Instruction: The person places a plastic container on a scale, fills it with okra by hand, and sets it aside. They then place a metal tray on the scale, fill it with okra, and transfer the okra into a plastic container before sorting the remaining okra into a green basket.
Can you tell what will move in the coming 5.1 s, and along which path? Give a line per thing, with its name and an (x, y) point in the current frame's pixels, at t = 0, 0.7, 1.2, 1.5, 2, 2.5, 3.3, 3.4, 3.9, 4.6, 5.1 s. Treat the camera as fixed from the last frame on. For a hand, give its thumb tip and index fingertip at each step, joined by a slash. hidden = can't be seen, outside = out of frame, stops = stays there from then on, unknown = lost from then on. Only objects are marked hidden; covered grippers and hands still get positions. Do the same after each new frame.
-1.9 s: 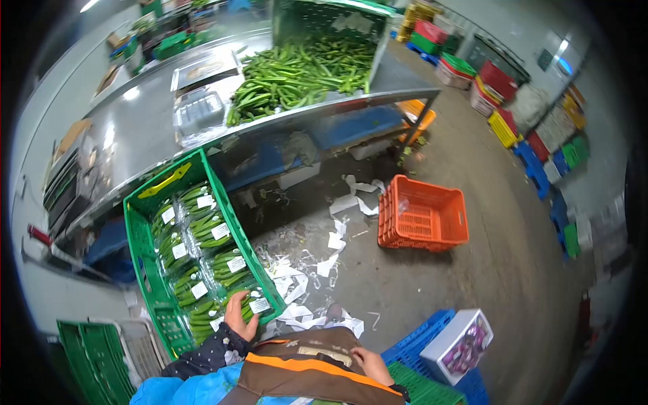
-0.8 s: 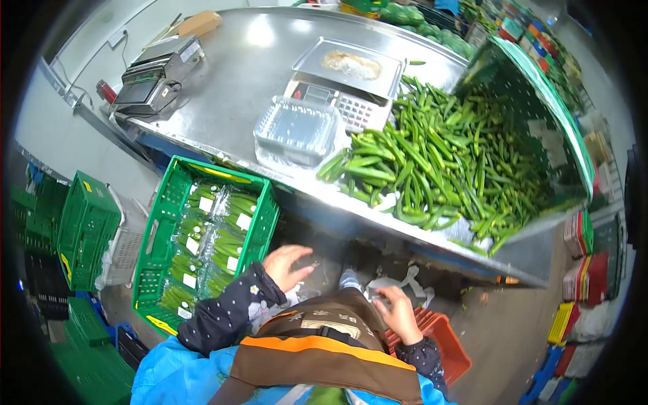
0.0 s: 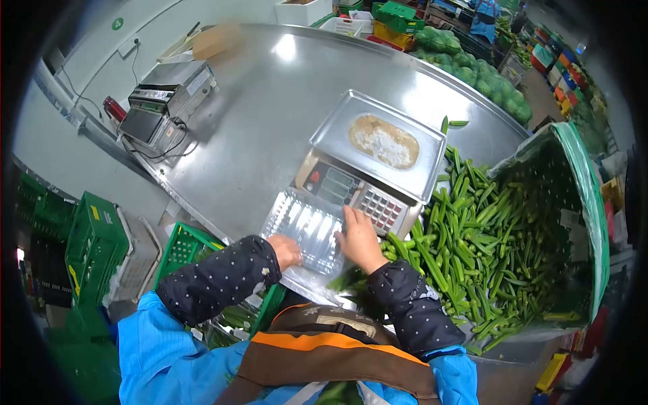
clear plastic tray: (306, 230) (300, 232) (397, 128) (385, 148) stops
handful of okra: hidden hidden hidden hidden (510, 243) (480, 250) (481, 250) (482, 257) (469, 258) (462, 259) (464, 261)
left hand: (293, 265)/(296, 263) (281, 258)/(287, 257) (385, 146)/(395, 145) (375, 169)/(392, 163) (491, 249)/(481, 241) (490, 254)/(486, 251) (488, 253)/(484, 245) (489, 257)/(485, 251) (468, 266)/(470, 255) stops
right hand: (341, 234)/(347, 206) (339, 236)/(349, 209) (455, 305)/(462, 296) (498, 277)/(503, 271) (503, 259)/(508, 252) (501, 251)/(507, 244) (523, 253)/(525, 249) (519, 269)/(522, 266) (491, 254)/(493, 242) (496, 240)/(497, 238) (496, 255)/(497, 247)

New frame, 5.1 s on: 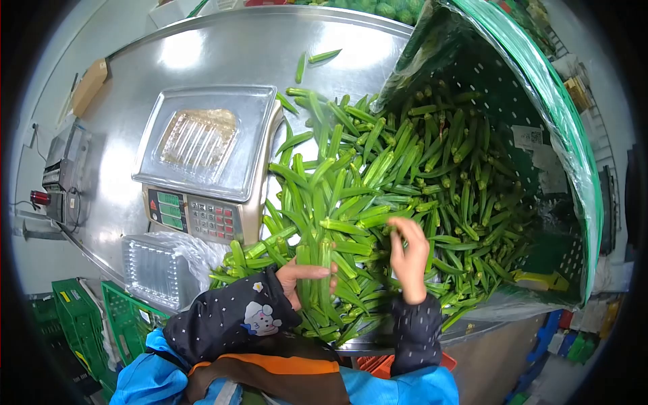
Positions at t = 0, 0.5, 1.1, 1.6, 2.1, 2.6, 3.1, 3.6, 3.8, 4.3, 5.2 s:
handful of okra: (314, 273) (308, 261) (234, 210) (226, 253) (155, 229) (210, 135) (192, 150) stops
handful of okra: hidden hidden hidden hidden hidden hidden hidden (303, 182) (258, 186) (263, 225) (234, 240)
left hand: (323, 274)/(332, 247) (319, 272)/(322, 236) (232, 255)/(243, 202) (211, 280)/(243, 237) (148, 246)/(158, 207) (205, 159)/(219, 123) (195, 180)/(193, 143) (299, 185)/(308, 185) (277, 189)/(293, 188) (274, 217)/(284, 217) (245, 240)/(255, 223)
right hand: (396, 234)/(394, 222) (389, 255)/(394, 245) (326, 302)/(328, 298) (242, 247)/(251, 223) (260, 288)/(266, 281) (325, 320)/(329, 313) (338, 182)/(348, 176) (329, 172)/(335, 166) (355, 193)/(351, 181) (313, 181)/(320, 173) (290, 182)/(293, 173)

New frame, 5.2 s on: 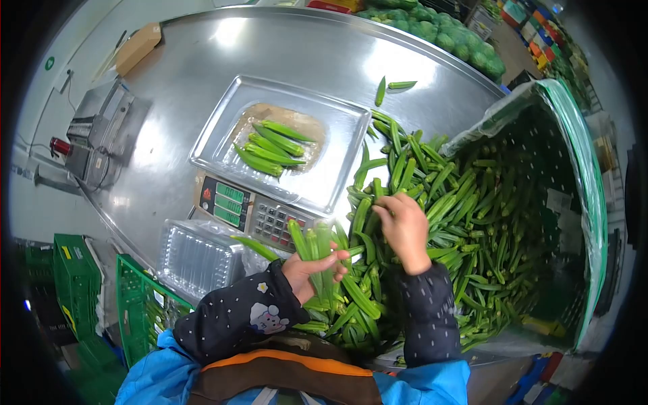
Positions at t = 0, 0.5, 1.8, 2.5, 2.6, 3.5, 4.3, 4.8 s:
handful of okra: (316, 255) (348, 274) (333, 289) (258, 132) (259, 134) (294, 144) (273, 136) (273, 136)
left hand: (332, 259)/(338, 242) (354, 280)/(372, 259) (342, 313)/(350, 284) (264, 286)/(252, 233) (250, 279)/(241, 229) (280, 139)/(293, 125) (278, 161)/(290, 144) (299, 245)/(312, 233)
right hand: (379, 210)/(383, 203) (361, 327)/(361, 327) (342, 326)/(355, 301) (257, 158)/(275, 112) (254, 167)/(273, 113) (393, 214)/(398, 200) (399, 198)/(407, 199) (399, 214)/(408, 213)

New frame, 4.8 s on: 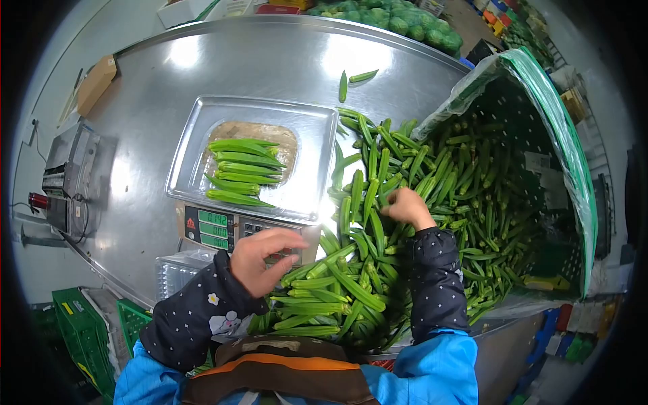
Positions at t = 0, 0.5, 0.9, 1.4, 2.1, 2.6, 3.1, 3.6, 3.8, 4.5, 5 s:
clear plastic tray: (246, 168) (246, 168) (246, 168) (246, 168) (246, 168) (246, 168) (246, 168) (246, 168) (246, 168) (242, 168) (165, 166)
handful of okra: (239, 182) (239, 182) (239, 182) (239, 182) (239, 182) (239, 182) (239, 182) (239, 182) (239, 182) (239, 182) (163, 184)
handful of okra: (246, 155) (246, 155) (246, 155) (246, 155) (246, 155) (246, 155) (246, 155) (246, 155) (246, 155) (246, 155) (169, 148)
pair of okra pods: (390, 192) (361, 180) (242, 160) (241, 164) (241, 163) (243, 164) (243, 164) hidden hidden hidden hidden
okra pod: hidden hidden hidden hidden hidden (384, 185) (375, 167) (249, 181) (235, 151) (239, 153) (167, 151)
left hand: (293, 259)/(303, 245) (265, 278)/(274, 267) (231, 285)/(237, 273) (194, 168)/(199, 157) (218, 191)/(218, 181) (172, 207)/(172, 199) (165, 217)/(167, 207) (223, 181)/(227, 162) (214, 156)/(217, 136) (199, 182)/(200, 173) (132, 187)/(142, 167)
right hand: (383, 206)/(391, 203) (360, 195)/(352, 193) (242, 171)/(247, 155) (262, 162)/(258, 148) (254, 175)/(253, 162) (392, 190)/(398, 188) (371, 182)/(376, 175) (242, 171)/(242, 167) (244, 163)/(247, 148) (281, 187)/(288, 175) (210, 171)/(216, 155)

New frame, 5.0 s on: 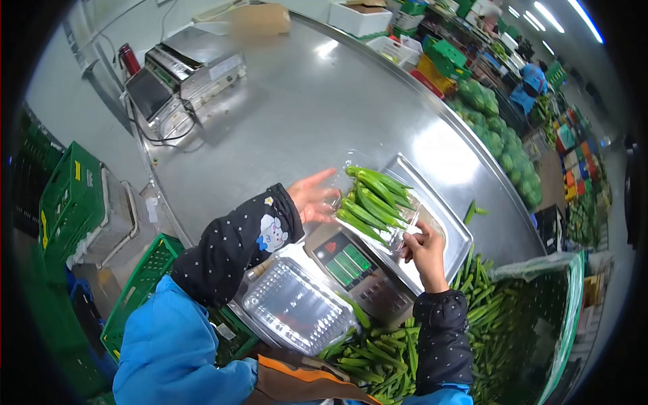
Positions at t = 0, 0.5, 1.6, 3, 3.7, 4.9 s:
clear plastic tray: (375, 202) (308, 169) (275, 167) (259, 123) stops
clear plastic tray: (298, 309) (298, 309) (298, 309) (301, 308) (295, 300) (407, 235)
handful of okra: (366, 216) (305, 183) (272, 179) (251, 126) stops
handful of okra: (384, 190) (321, 158) (280, 157) (266, 117) stops
okra pod: (374, 186) (315, 157) (275, 155) hidden hidden hidden
left hand: (330, 190)/(333, 173) (266, 176)/(274, 153) (239, 171)/(244, 154) (304, 283)/(310, 280) (273, 331)/(275, 326) (411, 279)/(424, 272)
right hand: (405, 235)/(410, 224) (331, 203)/(336, 194) (341, 225)/(341, 222) (339, 310)/(342, 306) (339, 306)/(340, 303) (459, 280)/(466, 276)

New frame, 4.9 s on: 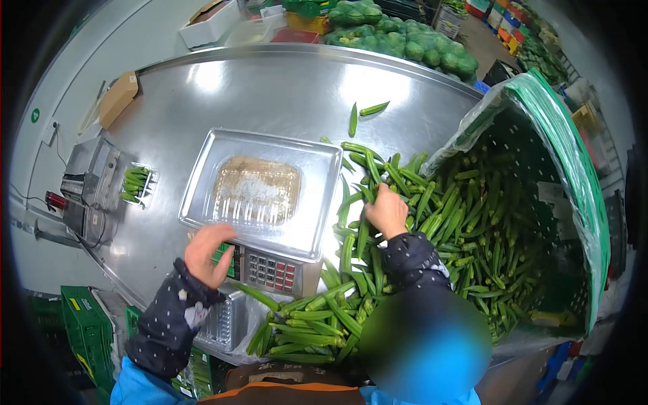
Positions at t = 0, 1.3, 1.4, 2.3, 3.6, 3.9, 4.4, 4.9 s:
handful of okra: hidden (250, 272) (247, 271) (247, 282) (242, 204) stops
few okra pods: hidden (371, 108) (377, 107) (331, 130) (246, 200) stops
left hand: (228, 250)/(233, 235) (272, 285)/(267, 278) (271, 293)/(267, 283) (273, 306)/(271, 292) (242, 225)/(242, 173) (217, 218)/(213, 181) (216, 272)/(215, 257) (224, 287)/(225, 277)
right hand: (371, 203)/(380, 192) (369, 114)/(373, 114) (380, 103)/(383, 101) (336, 145)/(343, 132) (281, 216)/(268, 195) (420, 166)/(419, 161) (387, 140)/(385, 138) (377, 139)/(377, 127)

